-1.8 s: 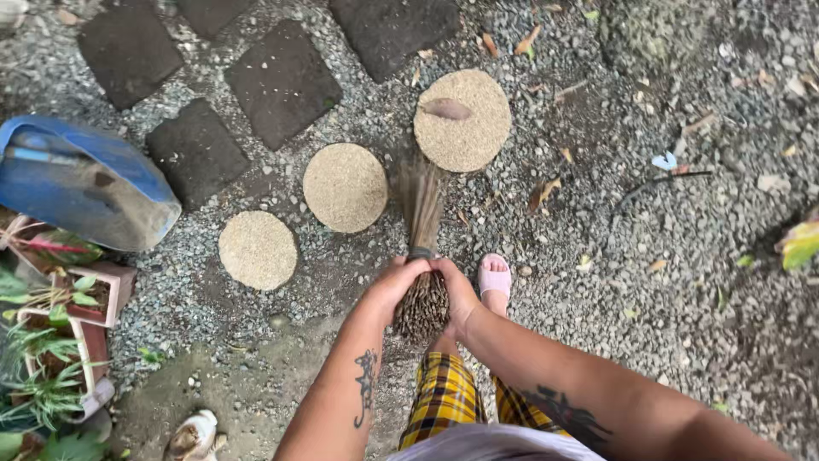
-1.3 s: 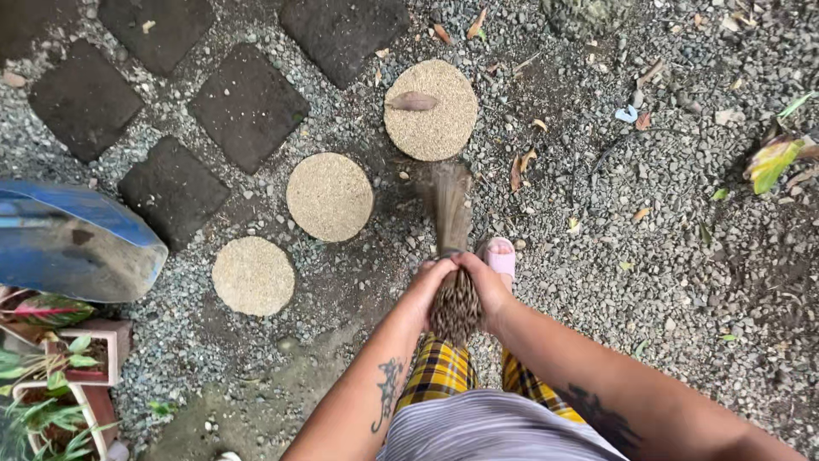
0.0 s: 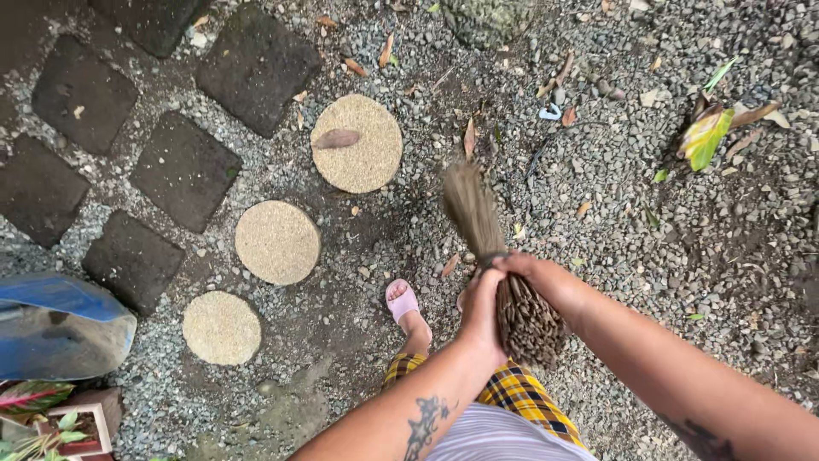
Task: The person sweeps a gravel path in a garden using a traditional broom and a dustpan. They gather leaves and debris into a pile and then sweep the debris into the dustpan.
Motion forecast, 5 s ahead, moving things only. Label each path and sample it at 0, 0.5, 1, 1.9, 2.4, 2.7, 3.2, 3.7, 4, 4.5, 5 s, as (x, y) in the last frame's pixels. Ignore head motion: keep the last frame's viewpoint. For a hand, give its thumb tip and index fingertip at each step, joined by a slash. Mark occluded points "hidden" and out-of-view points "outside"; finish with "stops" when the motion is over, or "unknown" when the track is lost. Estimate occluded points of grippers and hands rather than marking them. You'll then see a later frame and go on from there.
stick broom: (495, 259) (540, 162) (520, 138) (345, 119) (292, 78) (304, 68) (359, 60) outside outside outside outside
dry pinkish-brown leaf: (337, 140) (337, 140) (337, 140) (337, 140) (337, 140) (337, 140) (337, 140) (337, 140) (363, 66) outside outside
left hand: (502, 273)/(515, 265) (546, 174)/(559, 180) (515, 148)/(530, 155) (352, 118)/(368, 128) (307, 72)/(320, 87) (326, 70)/(331, 86) (379, 58)/(373, 88) outside/(387, 5) outside outside outside
right hand: (500, 261)/(490, 272) (550, 166)/(538, 180) (524, 135)/(512, 153) (356, 109)/(348, 129) (307, 67)/(308, 97) (320, 52)/(309, 77) (373, 32)/(360, 70) outside outside outside outside

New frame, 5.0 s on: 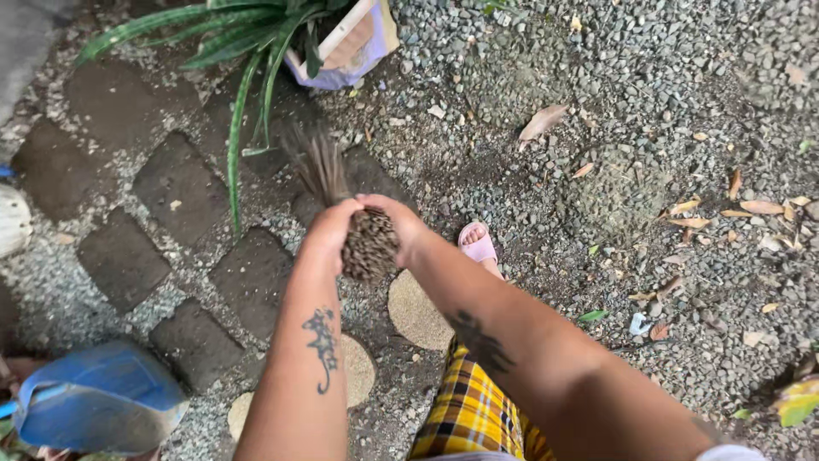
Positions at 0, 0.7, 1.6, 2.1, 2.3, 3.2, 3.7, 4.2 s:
stick broom: (343, 205) (401, 154) (515, 153) (699, 132) (747, 120) outside outside outside
dry pinkish-brown leaf: (543, 122) (543, 122) (543, 122) outside outside stops
left hand: (360, 201)/(368, 210) (410, 165)/(412, 174) (520, 166)/(522, 180) (700, 152)/(698, 157) (743, 127)/(730, 147) outside/(721, 12) outside outside
right hand: (362, 194)/(347, 216) (415, 157)/(389, 167) (538, 137)/(496, 157) (738, 121)/(678, 127) (791, 93)/(713, 114) outside outside outside

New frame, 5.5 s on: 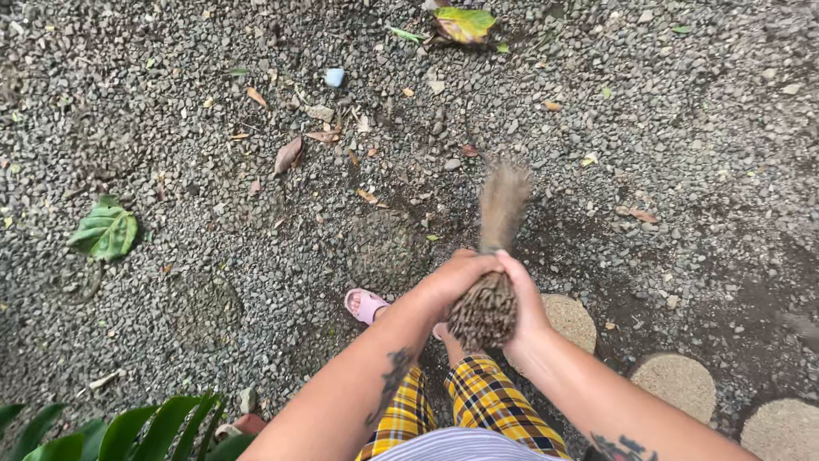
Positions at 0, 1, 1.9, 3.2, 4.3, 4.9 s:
stick broom: (493, 254) (440, 204) (701, 207) (595, 24) outside outside
left hand: (499, 261)/(494, 264) (455, 221)/(427, 210) (713, 219)/(676, 218) (592, 21)/(593, 42) outside outside
right hand: (503, 251)/(478, 258) (463, 213)/(436, 222) (735, 209)/(698, 211) (595, 3)/(577, 32) outside outside

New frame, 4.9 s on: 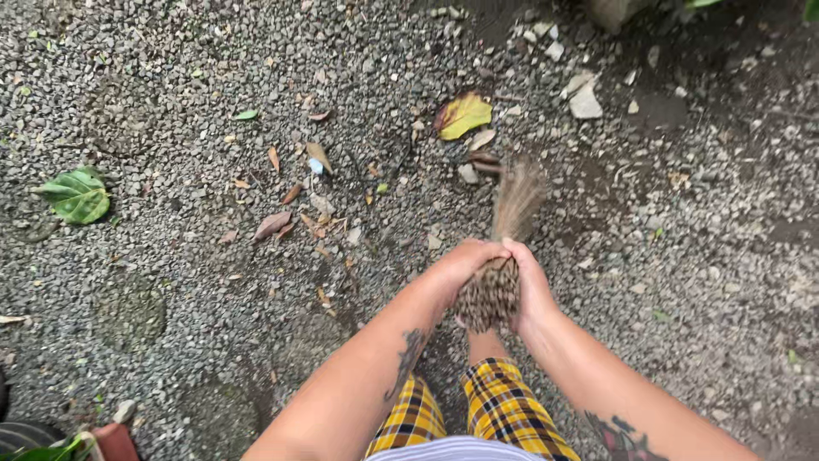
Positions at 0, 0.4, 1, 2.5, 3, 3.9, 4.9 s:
stick broom: (503, 243) (466, 181) (400, 190) (268, 62) (278, 4) (286, 165) (307, 290)
yellow-green leaf: (463, 115) (355, 32) hidden outside stops
left hand: (504, 247)/(504, 254) (487, 191)/(458, 188) (408, 205)/(395, 207) (294, 73)/(285, 92) (297, 2)/(293, 34) (282, 163)/(299, 146) (297, 280)/(309, 268)
right hand: (509, 238)/(481, 245) (490, 176)/(469, 193) (410, 192)/(390, 210) (276, 46)/(267, 79) outside/(276, 15) (277, 163)/(292, 177) (288, 282)/(317, 285)

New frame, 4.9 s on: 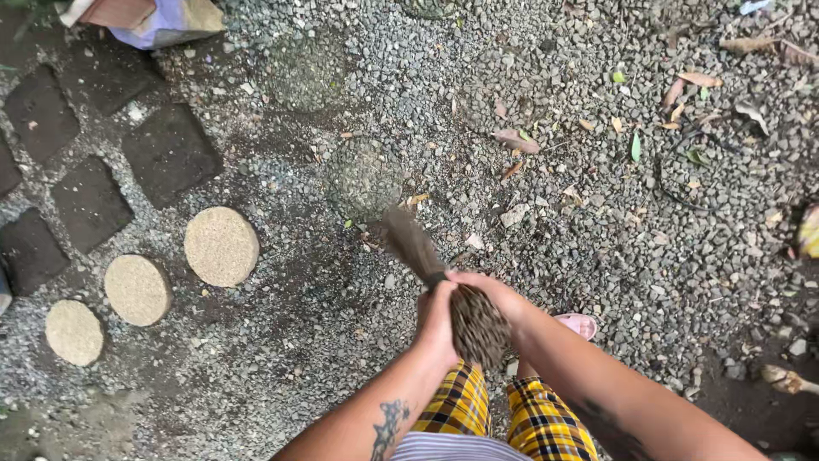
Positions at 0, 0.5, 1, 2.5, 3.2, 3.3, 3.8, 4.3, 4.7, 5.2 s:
stick broom: (438, 280) (432, 256) (473, 210) outside outside outside outside outside outside outside
left hand: (451, 281)/(460, 284) (443, 260)/(450, 258) (476, 218)/(490, 225) outside/(580, 0) outside outside outside outside outside outside
right hand: (450, 267)/(441, 279) (444, 250)/(433, 258) (481, 215)/(474, 227) outside outside outside outside outside outside outside

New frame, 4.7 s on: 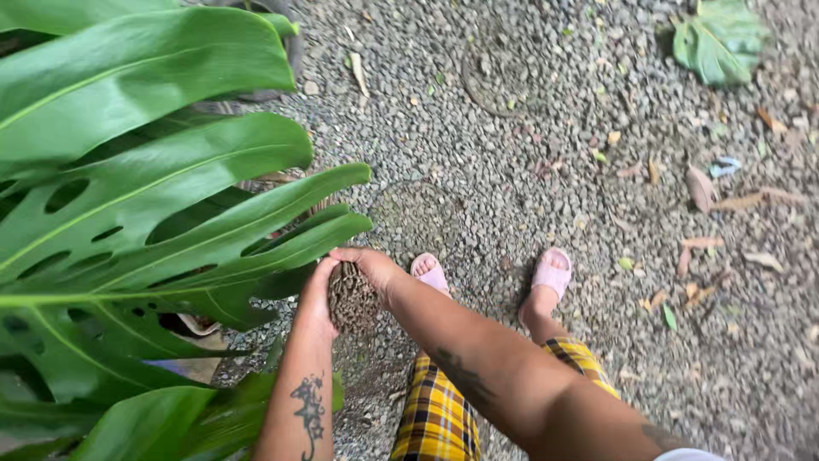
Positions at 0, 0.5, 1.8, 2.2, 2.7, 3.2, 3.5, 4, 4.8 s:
stick broom: (343, 262) (342, 250) (525, 79) (376, 63) outside outside outside outside outside
left hand: (334, 258)/(350, 260) (334, 221)/(346, 223) (514, 87)/(521, 93) (384, 56)/(399, 72) outside outside outside outside outside
right hand: (332, 252)/(328, 263) (326, 217)/(318, 241) (531, 75)/(523, 91) (393, 51)/(375, 88) outside outside outside outside outside

